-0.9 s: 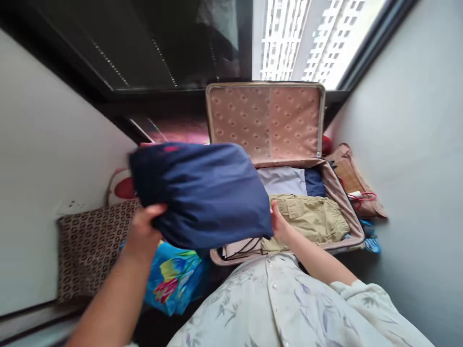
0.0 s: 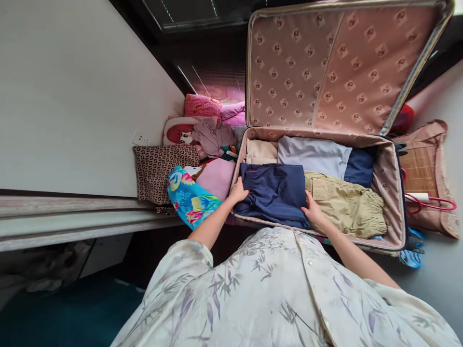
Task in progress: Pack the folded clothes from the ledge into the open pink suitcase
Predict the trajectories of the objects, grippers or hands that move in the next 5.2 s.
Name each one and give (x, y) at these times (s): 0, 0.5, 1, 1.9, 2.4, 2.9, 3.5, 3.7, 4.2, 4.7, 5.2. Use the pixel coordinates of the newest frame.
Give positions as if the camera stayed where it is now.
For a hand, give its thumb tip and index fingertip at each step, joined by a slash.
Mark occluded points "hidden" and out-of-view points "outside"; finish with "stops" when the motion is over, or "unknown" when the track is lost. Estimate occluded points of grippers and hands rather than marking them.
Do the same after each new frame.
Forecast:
turquoise floral garment: (191, 200) (191, 200) (191, 200) (190, 204) (191, 204) (193, 205) (185, 209) (184, 210) (168, 192) (266, 159) (278, 150)
left hand: (249, 192)/(244, 177) (259, 194)/(259, 171) (264, 204)/(264, 177) (185, 198)/(172, 197) unknown
right hand: (301, 206)/(303, 186) (290, 211)/(288, 193) (288, 217)/(282, 197) (280, 191)/(281, 178) (280, 193)/(277, 179) (230, 205)/(225, 200) (209, 209)/(211, 200) (208, 210)/(211, 204) (220, 188)/(219, 185) (298, 147)/(298, 148) (284, 170)/(287, 161)

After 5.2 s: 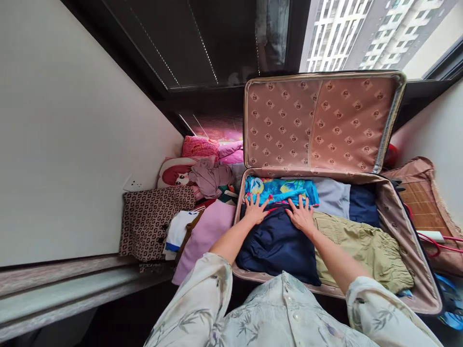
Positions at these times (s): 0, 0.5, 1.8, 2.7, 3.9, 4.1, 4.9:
pink folded garment: (204, 237) (204, 237) (188, 264) (198, 263) (400, 266) (380, 244) (359, 247)
left hand: (268, 211)/(269, 198) (269, 213)/(269, 198) (185, 261)/(191, 252) (200, 283)/(207, 270) (318, 221)/(311, 219) (323, 203)/(321, 204) (316, 233)/(320, 217)
right hand: (287, 209)/(289, 198) (293, 203)/(288, 197) (223, 238)/(211, 227) (233, 221)/(232, 222) (433, 211)/(421, 209) (413, 214)/(409, 215) (377, 239)/(369, 220)

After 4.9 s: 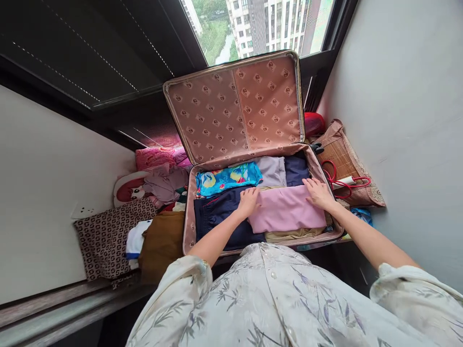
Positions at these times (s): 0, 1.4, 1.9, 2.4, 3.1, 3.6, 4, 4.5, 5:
pink folded garment: (287, 208) (281, 170) stops
mustard folded garment: (161, 246) (161, 246) (161, 246) (159, 252) (144, 264) (122, 255) (184, 209) (267, 222) (294, 217)
left hand: (260, 208)/(262, 193) (277, 185)/(273, 169) (196, 219)/(199, 212) (164, 271)/(151, 276) (156, 274)/(139, 277) (125, 262)/(132, 248) (173, 212)/(176, 200) (251, 224)/(240, 212) (274, 227)/(267, 207)
right hand: (308, 198)/(301, 184) (284, 174)/(288, 165) (271, 200)/(273, 187) (174, 226)/(168, 212) (159, 253)/(153, 255) (150, 235)/(165, 217) (226, 196)/(236, 175) (288, 219)/(295, 212) (323, 215)/(329, 200)

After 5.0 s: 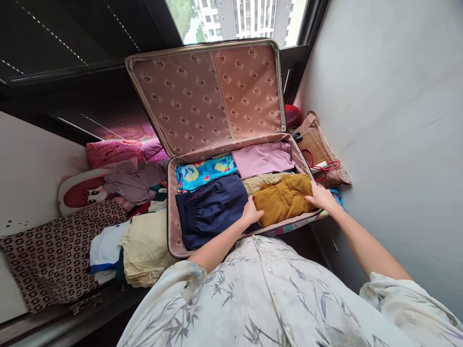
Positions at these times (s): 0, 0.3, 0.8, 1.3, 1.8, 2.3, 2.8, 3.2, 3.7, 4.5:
cream folded garment: (147, 247) (147, 247) (147, 247) (160, 240) (157, 244) (144, 265) (106, 278) (187, 228) (254, 197) (273, 174)
left hand: (264, 212)/(256, 195) (272, 223)/(277, 199) (252, 217)/(251, 202) (151, 273)/(123, 272) (160, 275)/(124, 290) (147, 273)/(111, 281) unknown
right hand: (306, 196)/(310, 183) (298, 209)/(294, 184) (295, 207)/(296, 188) (187, 220)/(180, 211) (162, 230)/(156, 214) (149, 254)/(143, 256) (129, 255)/(119, 251) (204, 213)/(211, 203) (277, 177)/(277, 177) (277, 181)/(280, 171)

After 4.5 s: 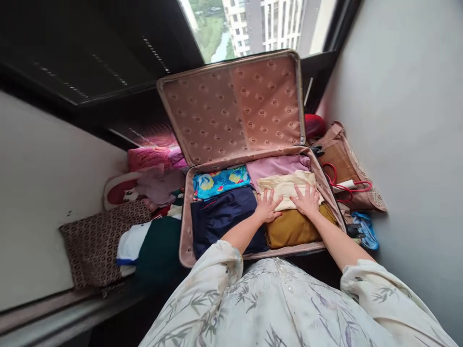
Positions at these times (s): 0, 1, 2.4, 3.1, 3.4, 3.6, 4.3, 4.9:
dark green folded garment: (159, 251) (161, 250) (135, 262) (223, 182) (226, 183) (225, 183) (218, 189) (218, 189)
white garment with blue trim: (132, 243) (132, 243) (132, 243) (132, 243) (132, 243) (132, 243) (157, 239) (132, 250)
left hand: (281, 215)/(283, 198) (167, 273)/(144, 269) (170, 263)/(179, 245) (222, 191)/(215, 177) (228, 198)/(221, 187) (226, 207)/(220, 194) (140, 235)/(128, 228) (122, 254)/(125, 243)
right hand: (293, 197)/(297, 186) (176, 234)/(168, 214) (99, 274)/(111, 253) (246, 186)/(248, 173) (243, 195)/(243, 186) (244, 194)/(245, 184) (174, 224)/(173, 216) (135, 242)/(135, 235)

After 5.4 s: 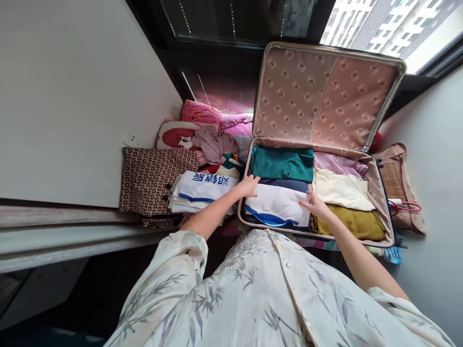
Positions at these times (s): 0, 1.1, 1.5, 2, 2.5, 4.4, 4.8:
white garment with blue Chinese characters: (205, 189) (211, 191) (214, 193) (209, 193) (244, 176) (264, 179) (264, 179)
plain white folded garment: hidden hidden (184, 191) (184, 191) (184, 191) (204, 199) (233, 193)
left hand: (259, 198)/(263, 180) (194, 192)/(188, 184) (200, 194)/(205, 190) (194, 200)/(194, 192) unknown
right hand: (299, 198)/(303, 191) (262, 197)/(257, 186) (232, 184)/(224, 177) (225, 187)/(224, 181) (254, 191)/(254, 187) (226, 209)/(219, 206) (259, 208)/(255, 197)

